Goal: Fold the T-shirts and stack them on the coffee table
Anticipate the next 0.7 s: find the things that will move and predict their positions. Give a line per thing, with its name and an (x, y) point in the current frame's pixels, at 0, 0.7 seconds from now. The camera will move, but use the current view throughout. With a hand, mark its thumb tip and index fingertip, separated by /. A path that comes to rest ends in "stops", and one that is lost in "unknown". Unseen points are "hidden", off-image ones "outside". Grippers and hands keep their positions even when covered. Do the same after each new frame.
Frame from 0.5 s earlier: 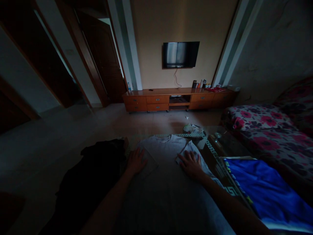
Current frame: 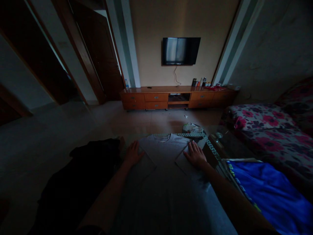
left hand: (143, 151)/(139, 142) (139, 162)/(138, 155)
right hand: (185, 152)/(189, 142) (193, 163)/(193, 154)

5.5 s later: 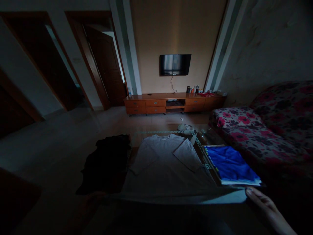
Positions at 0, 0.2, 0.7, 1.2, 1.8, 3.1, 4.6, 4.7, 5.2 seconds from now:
light grey T-shirt: (167, 171) (168, 169) (167, 163) (167, 162) (167, 160) (166, 160) (169, 163) (169, 163) (168, 160)
left hand: (100, 189)/(99, 185) (117, 166)/(116, 167) (135, 154)/(134, 154) (140, 155)/(142, 154) (152, 159)/(153, 156) (156, 172)/(153, 160) (140, 175)/(138, 164) (140, 175)/(138, 165) (162, 168)/(163, 159)
right hand: (245, 190)/(244, 194) (228, 170)/(229, 174) (198, 151)/(201, 153) (194, 156)/(193, 153) (181, 160)/(179, 154) (171, 171)/(171, 161) (196, 172)/(197, 162) (196, 172)/(197, 163) (163, 167)/(163, 158)

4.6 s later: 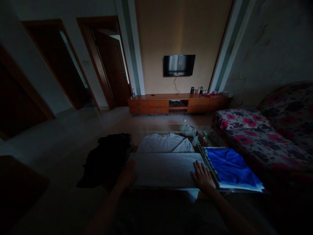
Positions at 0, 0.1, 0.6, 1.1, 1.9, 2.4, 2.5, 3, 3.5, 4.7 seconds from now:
left hand: (137, 173)/(136, 163) (137, 173)/(136, 163) (159, 168)/(161, 159) (154, 165)/(154, 155) (135, 158)/(135, 152) (156, 172)/(158, 162) (149, 171)/(151, 161) (132, 171)/(131, 160) (132, 174)/(130, 163) (143, 142)/(142, 139)
right hand: (193, 173)/(195, 164) (192, 174)/(195, 164) (160, 166)/(161, 158) (169, 164)/(171, 155) (190, 158)/(198, 154) (161, 171)/(162, 161) (169, 170)/(171, 160) (194, 171)/(196, 162) (195, 174)/(197, 164) unknown

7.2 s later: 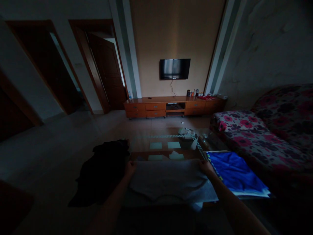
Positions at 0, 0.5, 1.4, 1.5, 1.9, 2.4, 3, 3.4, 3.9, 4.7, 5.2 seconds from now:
left hand: (135, 163)/(135, 164) (135, 161)/(135, 159) (159, 182)/(160, 170) (159, 182)/(159, 170) (159, 183)/(158, 169) (160, 183)/(159, 170) (146, 174)/(142, 165) (145, 170)/(141, 161) (140, 171)/(142, 161) (145, 170)/(141, 160) (145, 170)/(141, 160)
right hand: (199, 161)/(199, 165) (200, 160)/(201, 159) (171, 180)/(169, 170) (170, 180)/(170, 170) (171, 181)/(170, 171) (171, 180)/(170, 171) (171, 181)/(171, 171) (170, 180)/(170, 171) (141, 169)/(143, 161) (185, 167)/(189, 160) (180, 162)/(187, 156)

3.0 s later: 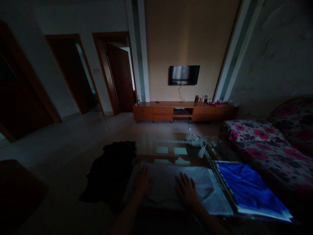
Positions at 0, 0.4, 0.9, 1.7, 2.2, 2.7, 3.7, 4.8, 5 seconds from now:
left hand: (152, 177)/(148, 168) (151, 173)/(148, 163) (146, 174)/(148, 164) (151, 172)/(148, 163) (151, 172)/(148, 163) (151, 173)/(148, 163) (170, 187)/(172, 175) (147, 189)/(149, 175) (140, 187)/(140, 174)
right hand: (177, 187)/(177, 177) (176, 186)/(176, 176) (148, 171)/(150, 164) (191, 175)/(197, 167) (187, 169)/(194, 163) (196, 175)/(200, 167) (172, 185)/(172, 175) (197, 190)/(198, 177) (204, 190)/(208, 178)

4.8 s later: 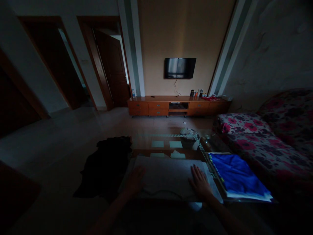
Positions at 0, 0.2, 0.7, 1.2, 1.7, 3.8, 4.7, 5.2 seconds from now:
light grey T-shirt: (169, 178) (169, 178) (169, 179) (170, 177) (178, 175) hidden (170, 183) (170, 184)
left hand: (143, 181)/(144, 169) (136, 180)/(136, 168) (137, 170)/(132, 168) (136, 170)/(135, 167) (153, 161)/(154, 156) (158, 163)/(158, 163) (167, 173)/(166, 166) (166, 173)/(165, 164)
right hand: (190, 179)/(192, 168) (198, 179)/(201, 168) (188, 172)/(192, 166) (181, 165)/(181, 161) (175, 158)/(171, 159) unknown

